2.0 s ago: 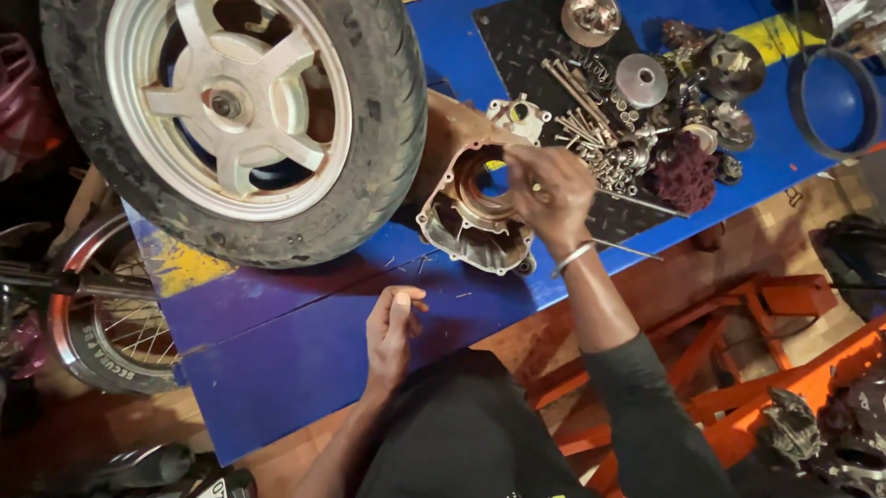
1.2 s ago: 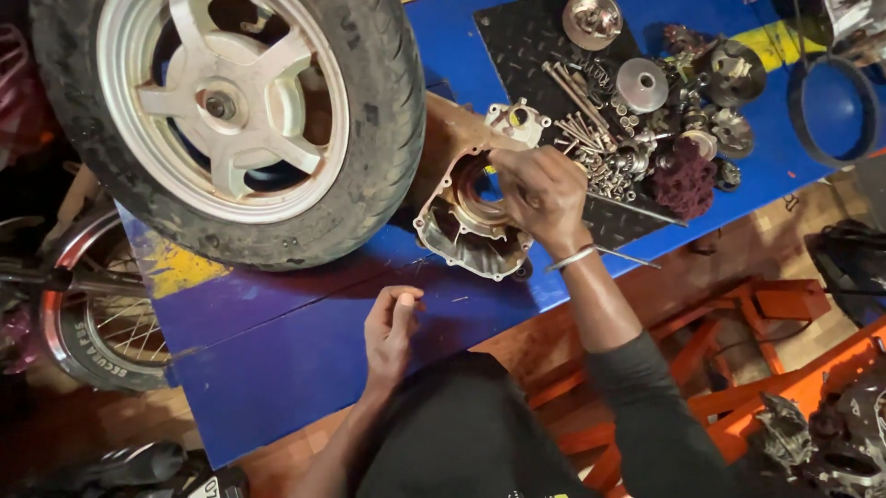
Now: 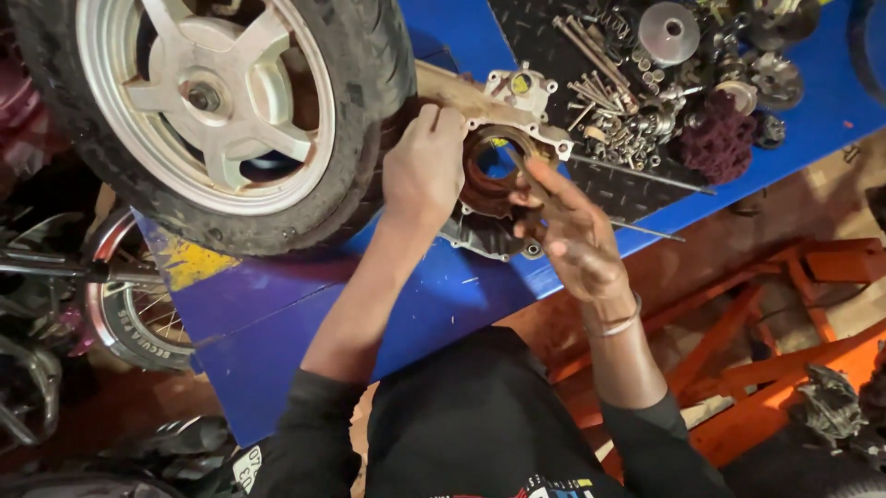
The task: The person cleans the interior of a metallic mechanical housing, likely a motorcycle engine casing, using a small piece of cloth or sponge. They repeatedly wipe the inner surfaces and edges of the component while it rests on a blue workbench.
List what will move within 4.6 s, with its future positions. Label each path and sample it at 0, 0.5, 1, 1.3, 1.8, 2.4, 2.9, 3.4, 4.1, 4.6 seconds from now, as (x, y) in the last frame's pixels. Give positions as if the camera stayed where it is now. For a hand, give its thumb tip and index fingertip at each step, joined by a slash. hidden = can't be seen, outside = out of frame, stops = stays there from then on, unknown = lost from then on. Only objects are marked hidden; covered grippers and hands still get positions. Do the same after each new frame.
flat metal scraper blade: (529, 176) (551, 158) (544, 160) (541, 163) (519, 169) (495, 176) (489, 169) (478, 170) (446, 253) (426, 306)
left hand: (458, 133)/(454, 129) (470, 143)/(474, 126) (473, 135)/(470, 131) (438, 190)/(420, 202) (431, 247)/(409, 264) (412, 257)/(403, 267) (414, 261)/(406, 271) (422, 269)/(415, 277) (424, 274)/(410, 286) (416, 286)/(419, 293)
right hand: (555, 236)/(537, 164) (541, 162)/(539, 143) (522, 160)/(523, 148) (519, 156)/(523, 141) (498, 141)/(497, 131) (486, 148)/(476, 135) (475, 144)/(474, 134) (468, 148)/(463, 131) (427, 195)/(413, 183) (447, 308)/(424, 296)

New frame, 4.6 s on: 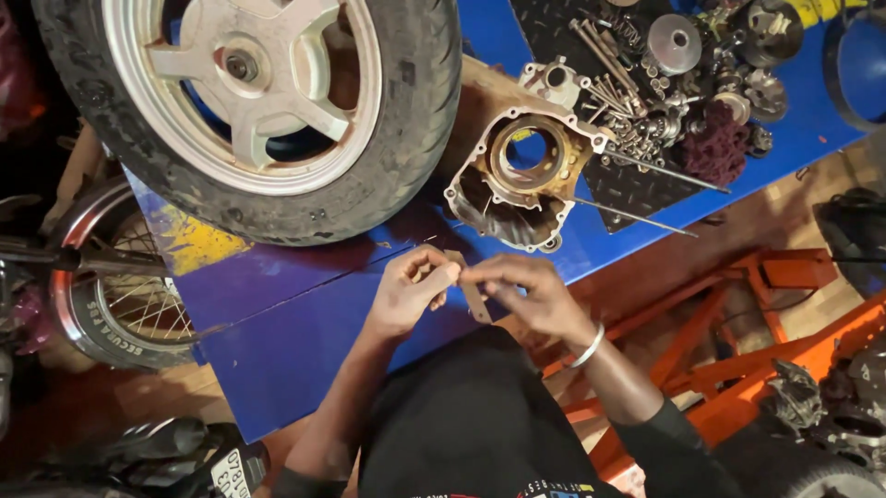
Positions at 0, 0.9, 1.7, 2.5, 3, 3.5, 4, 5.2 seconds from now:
flat metal scraper blade: (468, 286) (558, 160) hidden hidden hidden hidden hidden hidden
left hand: (453, 268)/(453, 276) (414, 266)/(429, 268) (429, 271)/(441, 273) (378, 255)/(384, 252) (391, 151)/(333, 128) (406, 156)/(340, 132) (406, 149)/(345, 125) (411, 152)/(343, 141)
right hand: (487, 288)/(467, 276) (535, 134)/(540, 126) (524, 129)/(527, 128) (554, 116)/(523, 96) (538, 131)/(490, 137) (506, 142)/(476, 137) (533, 135)/(506, 134) (570, 149)/(546, 144)

